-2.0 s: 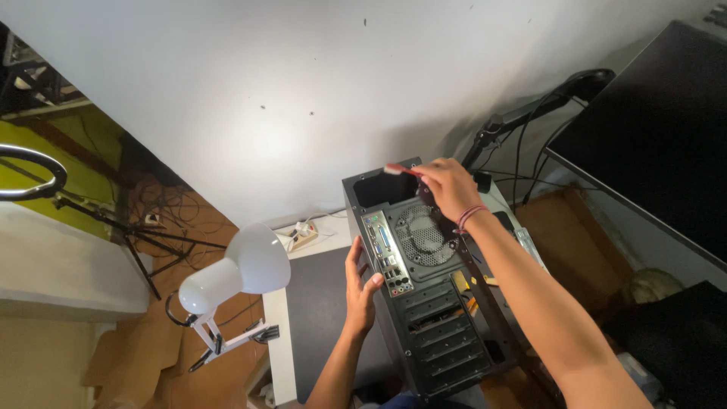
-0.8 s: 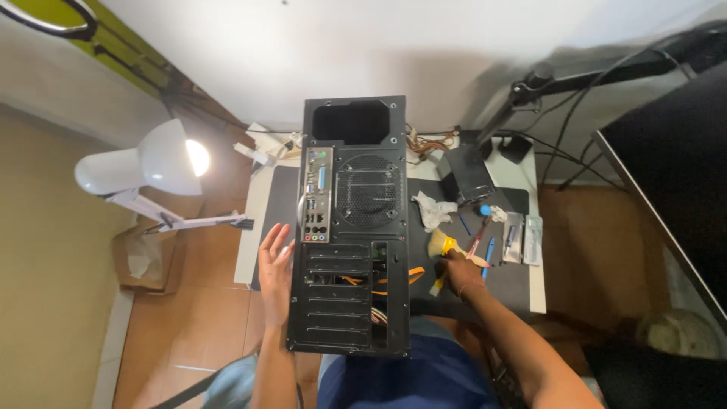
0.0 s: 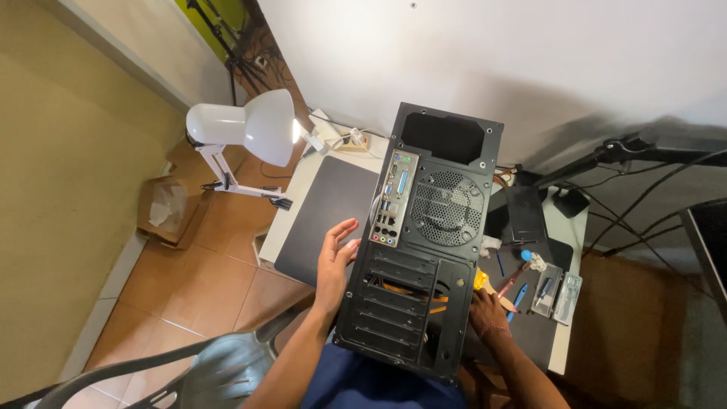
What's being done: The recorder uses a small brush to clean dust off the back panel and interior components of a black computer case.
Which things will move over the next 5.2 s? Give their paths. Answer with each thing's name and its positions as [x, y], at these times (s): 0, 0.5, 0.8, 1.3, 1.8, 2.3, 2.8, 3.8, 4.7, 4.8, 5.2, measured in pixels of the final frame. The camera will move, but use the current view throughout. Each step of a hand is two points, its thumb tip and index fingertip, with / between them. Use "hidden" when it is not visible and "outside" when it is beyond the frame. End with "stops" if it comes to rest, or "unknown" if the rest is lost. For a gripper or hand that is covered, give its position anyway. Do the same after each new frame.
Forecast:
black computer case: [420, 241] [419, 240] [418, 249] [408, 247] [401, 245] [400, 244] [404, 244] [404, 243] [406, 245] [408, 247] [403, 239]
small yellow brush: hidden hidden [530, 260] [389, 228] [388, 205] [372, 199] [386, 185] [396, 143] [437, 230] [441, 244] [410, 265]
left hand: [350, 241]/[352, 221] [344, 222]/[351, 205] [359, 253]/[360, 198] [353, 252]/[359, 197] [354, 252]/[359, 195] [353, 252]/[359, 196] [353, 251]/[359, 197] [353, 252]/[359, 198] [356, 251]/[363, 199] stops
right hand: [474, 313]/[471, 306] [466, 309]/[471, 298] [528, 280]/[533, 272] [393, 216]/[390, 211] [381, 201]/[380, 197] [367, 195]/[366, 185] [382, 181]/[381, 179] [407, 132]/[407, 128] [449, 221]/[447, 219] [445, 236]/[445, 232] [422, 267]/[417, 255]

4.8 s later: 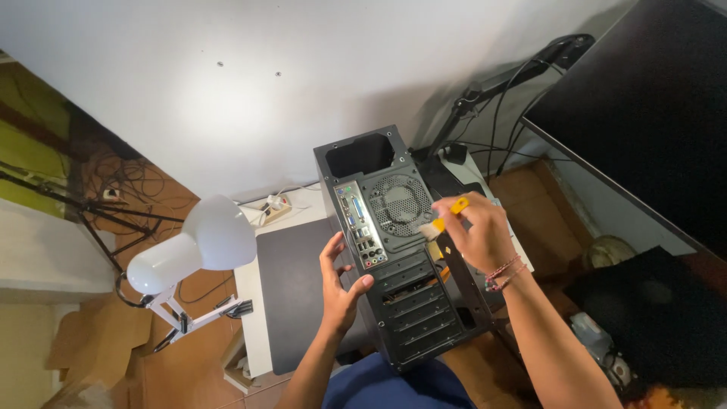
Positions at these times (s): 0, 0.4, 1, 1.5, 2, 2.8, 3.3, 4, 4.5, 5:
black computer case: [398, 248] [390, 245] [393, 243] [393, 243] [390, 234] [387, 235] [393, 235] [397, 237] [396, 234] [402, 233]
small yellow brush: [443, 219] [444, 246] [453, 285] [542, 234] [461, 253] [445, 251] stops
wide paintbrush with wooden handle: [460, 241] [460, 241] [460, 241] [460, 241] [460, 241] [460, 241] [459, 228] [441, 247] [424, 283] [481, 310]
left hand: [369, 277]/[338, 236] [371, 277]/[342, 236] [342, 274]/[330, 248] [360, 293]/[335, 261] [419, 275]/[365, 237] [385, 268]/[352, 243] [378, 270]/[351, 245] [354, 272]/[346, 245] [359, 277]/[346, 241] [363, 272]/[349, 239]
right hand: [435, 214]/[431, 212] [439, 246]/[430, 240] [440, 283]/[434, 276] [519, 227]/[502, 228] [451, 258]/[450, 255] [452, 251]/[453, 242] [462, 226]/[464, 220] [451, 246]/[445, 239] [435, 297]/[428, 288] [515, 311]/[511, 301]

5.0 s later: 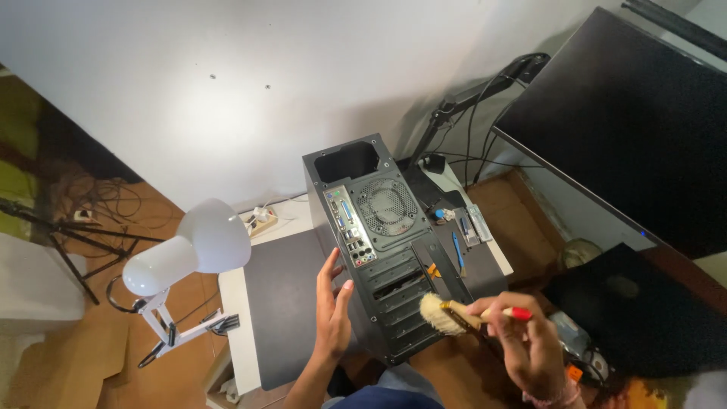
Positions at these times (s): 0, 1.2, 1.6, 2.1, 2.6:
black computer case: [386, 244] [370, 253] [379, 245] [370, 250] [374, 251]
wide paintbrush with wooden handle: [463, 314] [440, 262] [449, 231] stops
left hand: [349, 283]/[335, 251] [351, 256]/[321, 238] [376, 243]/[340, 222] [354, 271]/[332, 252] [376, 276]/[336, 228]
right hand: [495, 313]/[491, 304] [440, 240]/[440, 245] [418, 218]/[404, 222] [404, 209]/[392, 225] [400, 226]/[396, 237]

